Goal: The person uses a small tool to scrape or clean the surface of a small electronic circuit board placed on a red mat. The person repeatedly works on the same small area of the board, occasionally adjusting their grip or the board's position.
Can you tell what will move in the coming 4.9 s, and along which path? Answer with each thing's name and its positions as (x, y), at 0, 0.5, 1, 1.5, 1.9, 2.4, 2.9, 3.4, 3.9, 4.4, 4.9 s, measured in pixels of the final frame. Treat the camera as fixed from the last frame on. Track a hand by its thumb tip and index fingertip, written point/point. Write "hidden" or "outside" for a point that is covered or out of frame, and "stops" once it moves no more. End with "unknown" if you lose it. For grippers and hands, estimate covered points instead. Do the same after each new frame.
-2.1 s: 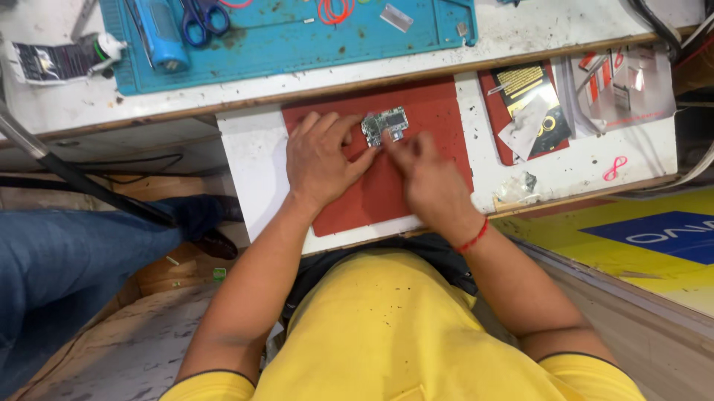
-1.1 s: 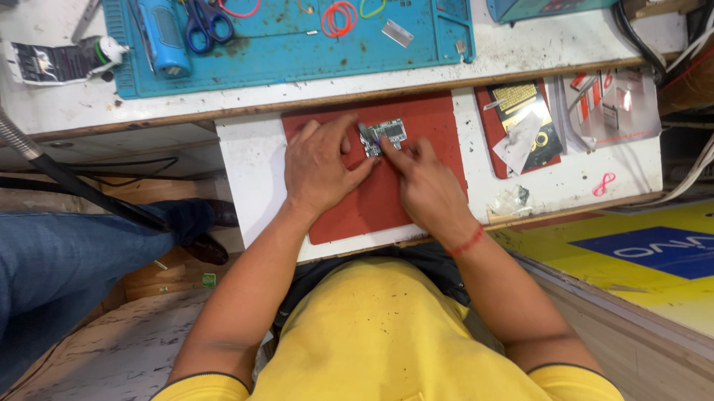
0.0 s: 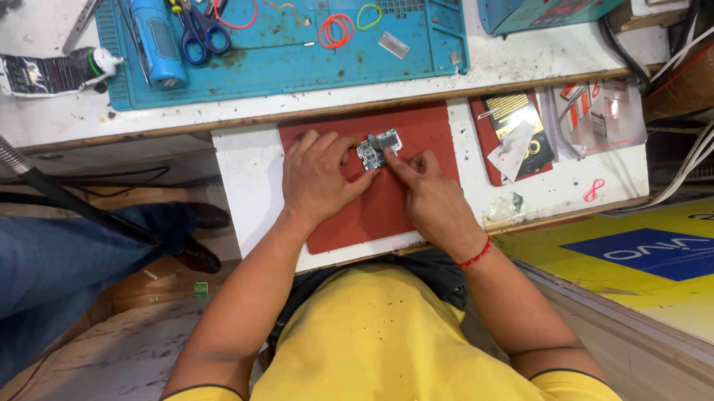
small circuit board: (379, 148) (380, 148) (378, 149) (379, 148) (377, 145) (379, 140) (383, 131) (385, 144) stops
purple toothbrush: (388, 155) (383, 161) (390, 154) (406, 143) (405, 155) (386, 160) (389, 155) (404, 147) (411, 140) (406, 135) (408, 146)
left hand: (372, 173)/(358, 146) (370, 173)/(357, 149) (371, 171)/(357, 149) (371, 171)/(356, 147) (369, 169)/(356, 146) (371, 166)/(356, 142) (369, 157)/(357, 131) (377, 167)/(362, 141) (379, 167)/(367, 142) (375, 169)/(361, 148) (376, 169)/(364, 143)
right hand: (416, 182)/(391, 149) (414, 186)/(388, 154) (419, 186)/(395, 150) (424, 183)/(404, 149) (420, 180)/(405, 147) (413, 176)/(389, 146) (419, 184)/(395, 152) (423, 172)/(402, 136) (433, 173)/(407, 138) (424, 172)/(403, 137) (413, 172)/(396, 142)

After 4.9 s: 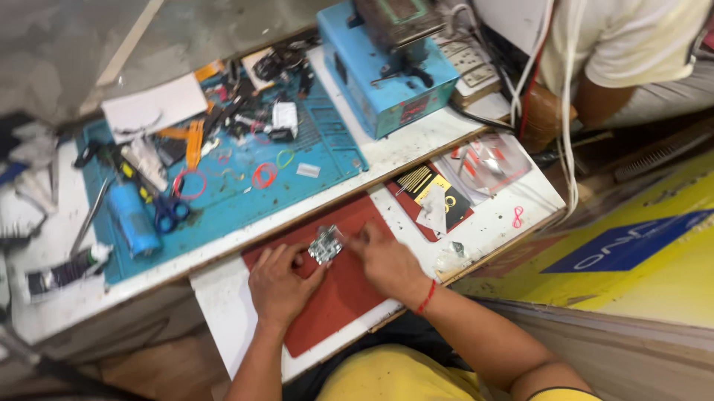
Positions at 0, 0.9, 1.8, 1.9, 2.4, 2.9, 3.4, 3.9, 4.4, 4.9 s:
purple toothbrush: (346, 242) (332, 259) (339, 237) (329, 261) (329, 262) (323, 264) (343, 253) (327, 266) stops
right hand: (358, 261)/(336, 242) (357, 264)/(329, 246) (363, 260)/(334, 238) (361, 270)/(329, 251) (360, 271)/(330, 256) (355, 270)/(321, 255) (364, 270)/(339, 248) (360, 271)/(329, 257) (354, 271)/(324, 256) (356, 275)/(327, 255)

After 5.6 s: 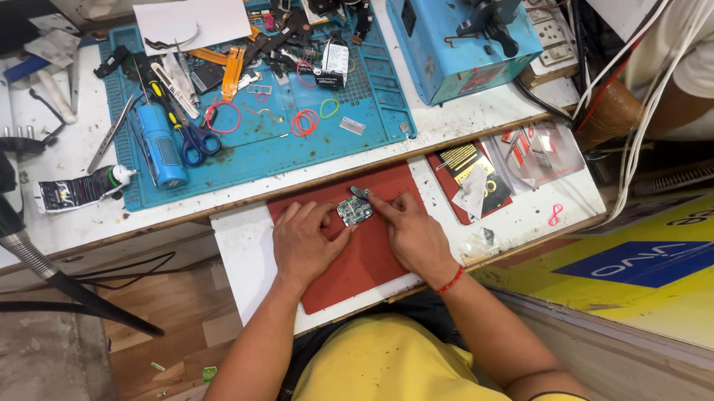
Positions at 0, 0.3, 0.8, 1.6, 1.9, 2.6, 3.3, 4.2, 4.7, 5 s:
purple toothbrush: (370, 199) (364, 211) (374, 207) (373, 201) (372, 206) (364, 218) stops
right hand: (390, 226)/(368, 201) (392, 239)/(362, 211) (397, 230)/(370, 204) (394, 228)/(371, 204) (393, 232)/(370, 207) (385, 239)/(362, 216) stops

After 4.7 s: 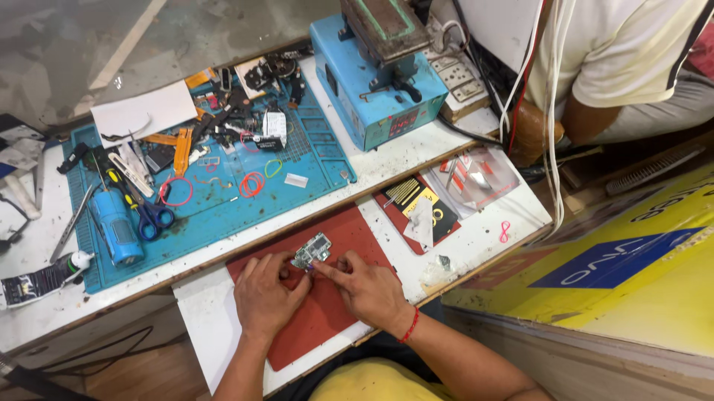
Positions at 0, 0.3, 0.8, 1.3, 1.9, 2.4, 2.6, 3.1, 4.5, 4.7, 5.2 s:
purple toothbrush: (317, 265) (319, 262) (317, 263) (318, 263) (324, 256) (318, 261) (316, 259) (319, 268) (351, 278) (329, 295) (319, 315)
right hand: (339, 281)/(313, 264) (343, 278)/(317, 260) (343, 281)/(315, 263) (342, 280)/(315, 263) (349, 278)/(321, 256) (346, 278)/(315, 257) (343, 275)/(314, 258) (348, 289)/(317, 262) (354, 266)/(337, 244) (333, 292)/(313, 270) (321, 314)/(300, 298)

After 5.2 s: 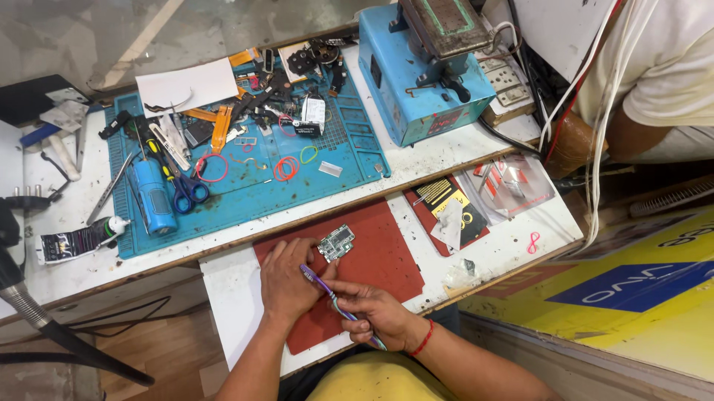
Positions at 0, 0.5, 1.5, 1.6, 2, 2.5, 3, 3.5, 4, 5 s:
purple toothbrush: (339, 304) (339, 306) (396, 232) (410, 216) (350, 262) (349, 255) (344, 256) (341, 259) (347, 252) (353, 239)
left hand: (334, 265)/(316, 248) (337, 265)/(320, 248) (330, 263)/(315, 244) (330, 262)/(315, 244) (328, 264)/(309, 242) (329, 263)/(315, 242) (328, 265)/(312, 247) (329, 265)/(306, 235) (331, 268)/(314, 248) (329, 272)/(311, 253)
right hand: (342, 304)/(321, 285) (340, 307)/(321, 285) (395, 242)/(389, 222) (409, 234)/(403, 202) (375, 289)/(348, 261) (379, 283)/(351, 256) (372, 274)/(344, 250) (366, 268)/(336, 250) (371, 273)/(341, 251) (373, 269)/(344, 247)

